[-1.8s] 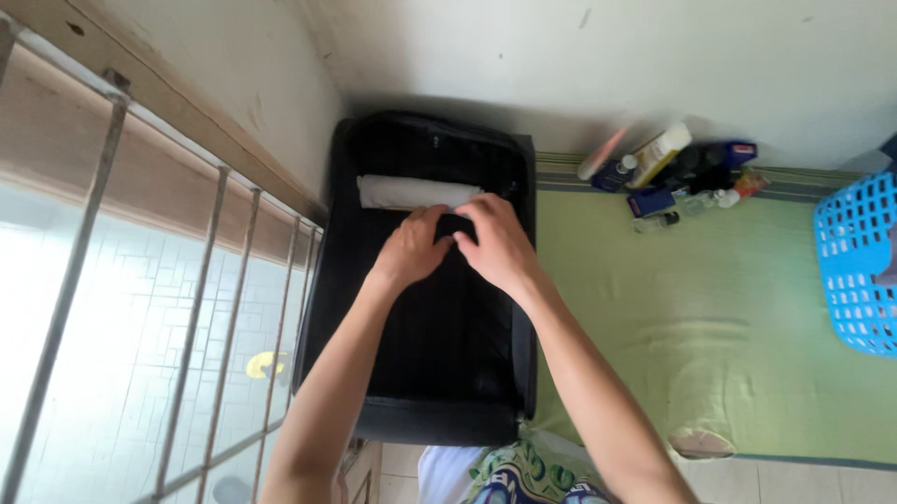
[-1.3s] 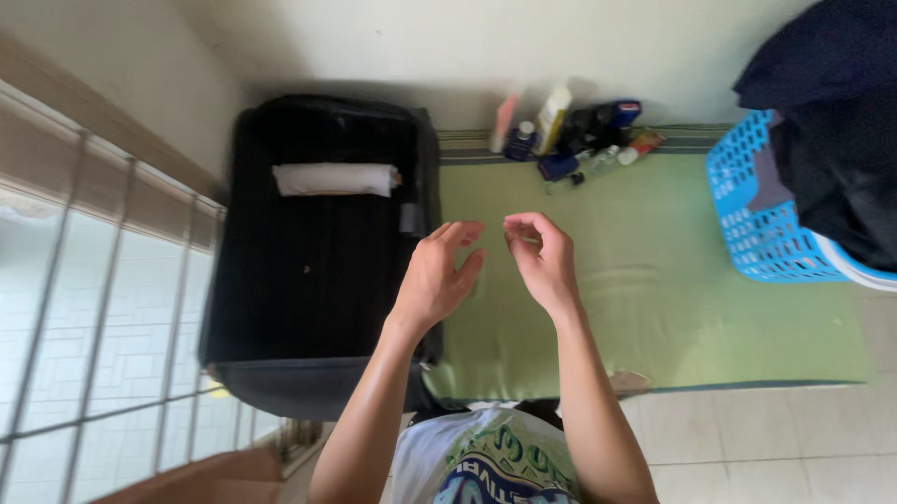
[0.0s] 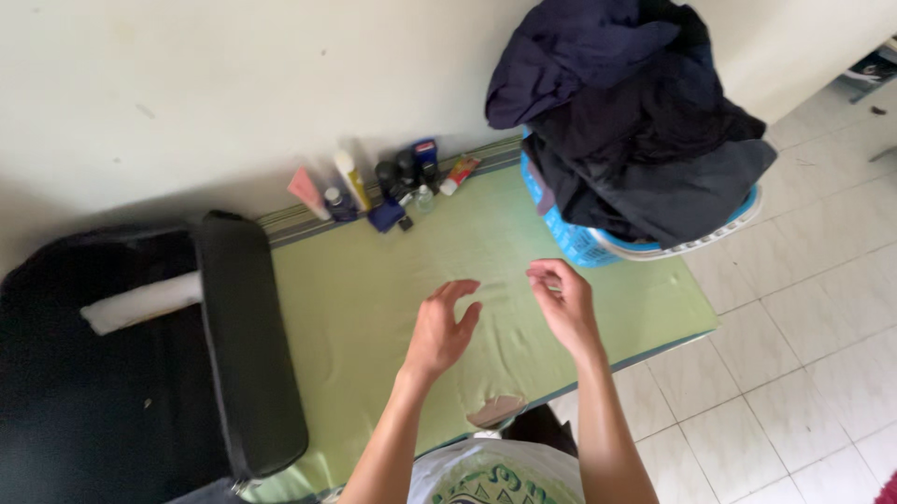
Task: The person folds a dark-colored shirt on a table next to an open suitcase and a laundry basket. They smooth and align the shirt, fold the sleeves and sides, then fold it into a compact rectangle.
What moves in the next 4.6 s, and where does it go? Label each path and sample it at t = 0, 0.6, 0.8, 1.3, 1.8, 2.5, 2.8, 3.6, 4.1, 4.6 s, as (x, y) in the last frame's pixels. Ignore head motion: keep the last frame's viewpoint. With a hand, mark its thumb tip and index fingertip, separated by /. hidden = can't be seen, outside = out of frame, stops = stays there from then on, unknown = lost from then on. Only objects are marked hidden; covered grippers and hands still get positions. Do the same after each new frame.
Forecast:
navy blue garment: (575, 56) (575, 56) (575, 56) (568, 87) (587, 108) (577, 153) (493, 209) (424, 303) (439, 291) (459, 323)
black T-shirt with green print: (596, 123) (596, 123) (596, 123) (596, 123) (586, 136) (571, 158) (564, 168) (504, 288) (498, 329) (454, 260)
left hand: (475, 307)/(474, 285) (597, 235)/(592, 211) (630, 202)/(624, 169) (606, 153)/(570, 115) (599, 102)/(546, 72) (595, 161)/(565, 132) (497, 223)/(466, 197) (376, 309)/(372, 306) (347, 318)/(353, 330) (392, 349)/(372, 325)
right hand: (533, 278)/(533, 266) (654, 166)/(659, 147) (655, 131)/(693, 71) (618, 110)/(629, 90) (633, 154)/(643, 137) (635, 174)/(664, 103) (530, 229)/(539, 201) (461, 290)/(472, 279) (553, 234)/(543, 233) (511, 279)/(499, 266)

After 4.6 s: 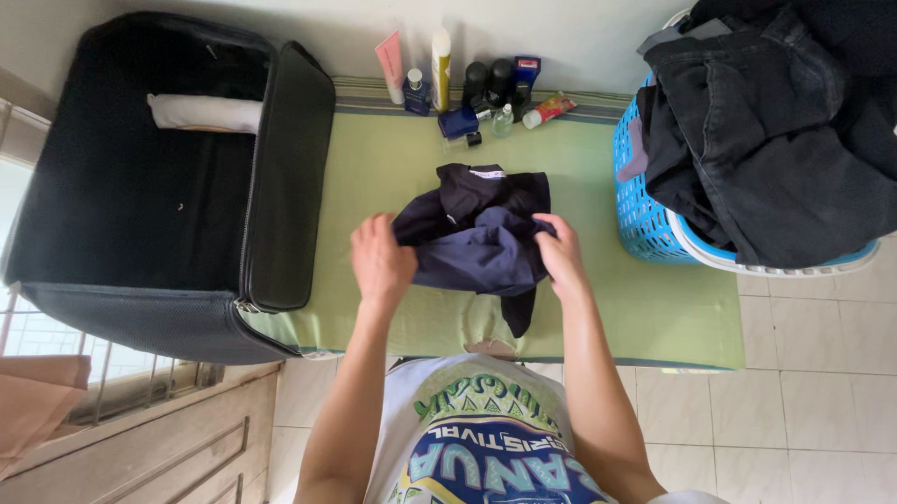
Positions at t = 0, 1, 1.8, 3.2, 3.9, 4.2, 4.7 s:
navy blue garment: (469, 255) (412, 216) (438, 231) (362, 124) (365, 142) stops
black T-shirt with green print: (493, 193) (503, 228) (521, 238) (461, 174) (465, 196) (487, 227) (502, 245)
left hand: (398, 246)/(390, 214) (393, 209)/(382, 211) (441, 252)/(404, 206) (381, 188)/(370, 139) (454, 166)/(440, 143) (498, 226)/(489, 194) (490, 212)/(499, 199)
right hand: (539, 236)/(533, 219) (477, 240)/(505, 198) (526, 236)/(535, 223) (478, 173)/(486, 158) (500, 218)/(517, 161) (508, 213)/(513, 190) (548, 238)/(548, 203)

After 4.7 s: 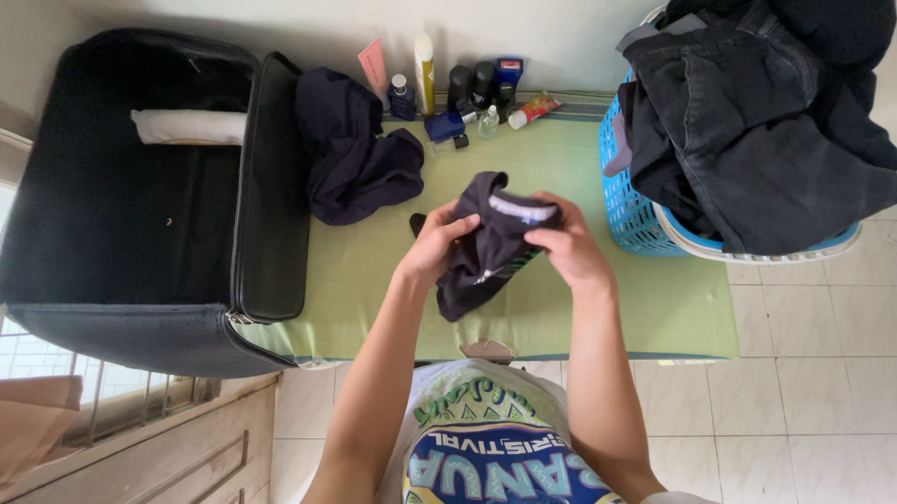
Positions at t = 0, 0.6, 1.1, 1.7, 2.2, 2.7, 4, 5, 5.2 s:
black T-shirt with green print: (488, 245) (496, 247) (492, 258) (509, 225) (498, 253) (515, 247) (524, 220) (482, 235) (485, 231)
left hand: (474, 213)/(483, 200) (505, 216)/(486, 208) (487, 235)/(467, 213) (457, 207)/(455, 200) (519, 213)/(521, 185) (484, 249)/(494, 239) (458, 240)/(446, 218) (456, 236)/(440, 208) (425, 228)/(415, 220)
right hand: (531, 236)/(529, 202) (496, 244)/(513, 183) (520, 201)/(526, 196) (582, 206)/(579, 183) (526, 212)/(516, 171) (560, 222)/(557, 198) (561, 182)/(565, 170) (485, 231)/(485, 211) (499, 225)/(502, 208)

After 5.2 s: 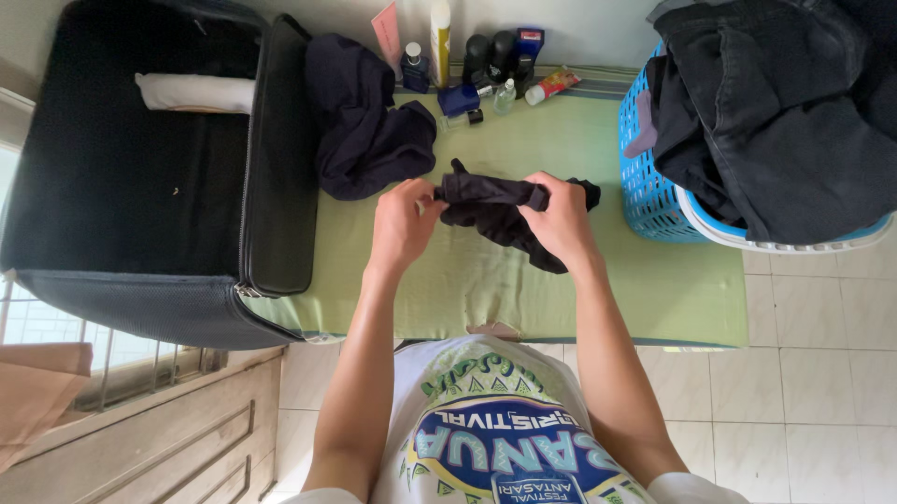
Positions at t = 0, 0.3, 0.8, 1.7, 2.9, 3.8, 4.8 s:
black T-shirt with green print: (505, 210) (503, 212) (506, 216) (508, 214) (495, 189) (501, 165) (476, 113)
left hand: (443, 204)/(433, 196) (443, 208)/(432, 190) (440, 193)/(436, 193) (459, 201)/(453, 200) (327, 141)/(326, 130) (348, 121)/(371, 104) (322, 58)/(329, 63)
right hand: (519, 204)/(523, 187) (515, 212)/(520, 193) (518, 214)/(521, 197) (516, 211)/(525, 195) (642, 167)/(661, 160) (638, 102)/(650, 80) (629, 72)/(661, 68)

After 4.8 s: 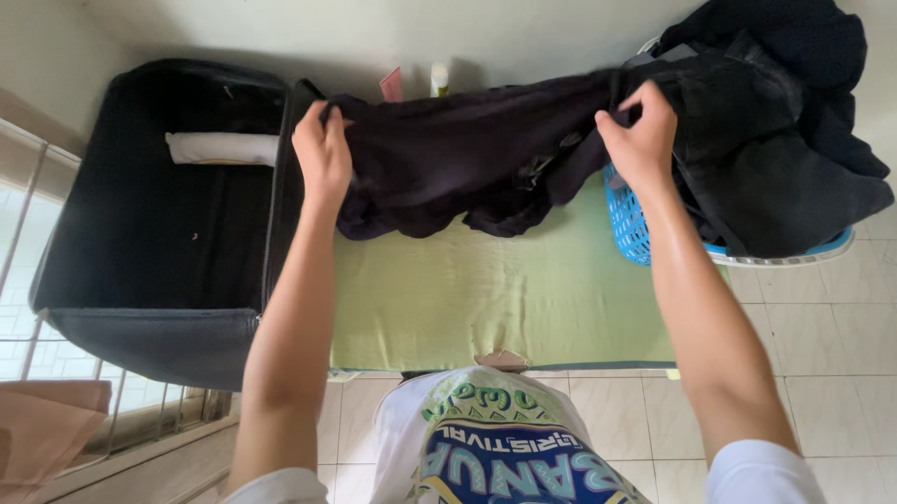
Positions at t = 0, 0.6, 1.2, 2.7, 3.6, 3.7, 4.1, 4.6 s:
black T-shirt with green print: (469, 151) (465, 126) (462, 165) (439, 227) (453, 233) (457, 233) (473, 237) (495, 251)
left hand: (334, 109)/(339, 112) (271, 71)/(286, 69) (305, 131)/(324, 119) (323, 302)/(321, 299) (533, 347)/(539, 314) (532, 345)/(539, 313) (537, 328)/(538, 303) (528, 335)/(534, 328)
right hand: (601, 113)/(628, 109) (606, 123)/(627, 109) (615, 130)/(610, 137) (549, 326)/(563, 321) (575, 316)/(595, 297) (570, 319)/(592, 301) (614, 312)/(625, 312) (645, 357)/(659, 359)

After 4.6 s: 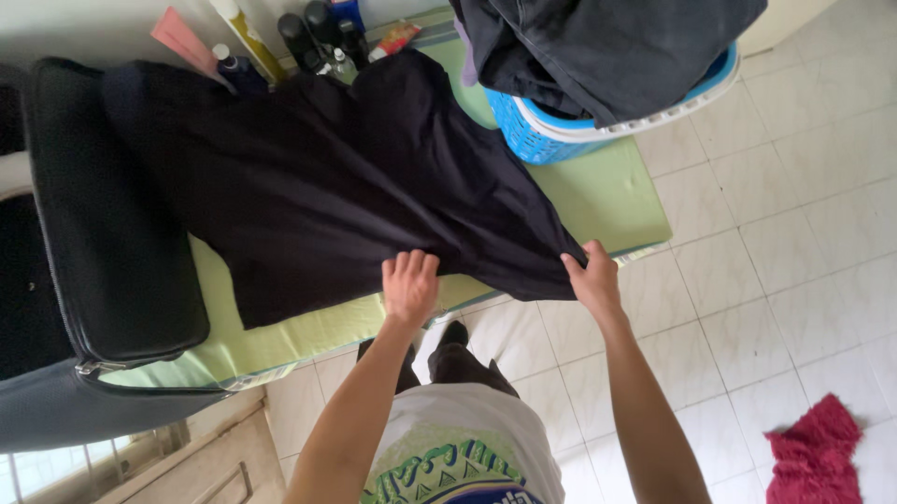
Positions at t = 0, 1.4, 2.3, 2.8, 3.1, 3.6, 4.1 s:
black T-shirt with green print: (364, 189) (325, 220) (336, 235) (356, 227) stops
left hand: (430, 269)/(432, 260) (251, 350)/(252, 336) (317, 349)/(318, 331) (455, 311)/(459, 304) (471, 313)/(467, 307) (451, 290)/(448, 282) (432, 287)/(431, 266)
right hand: (564, 254)/(580, 251) (443, 276)/(433, 275) (499, 269)/(509, 253) (548, 252)/(553, 253) (565, 259)/(571, 259) (557, 264)/(570, 262) (549, 216)/(557, 216)

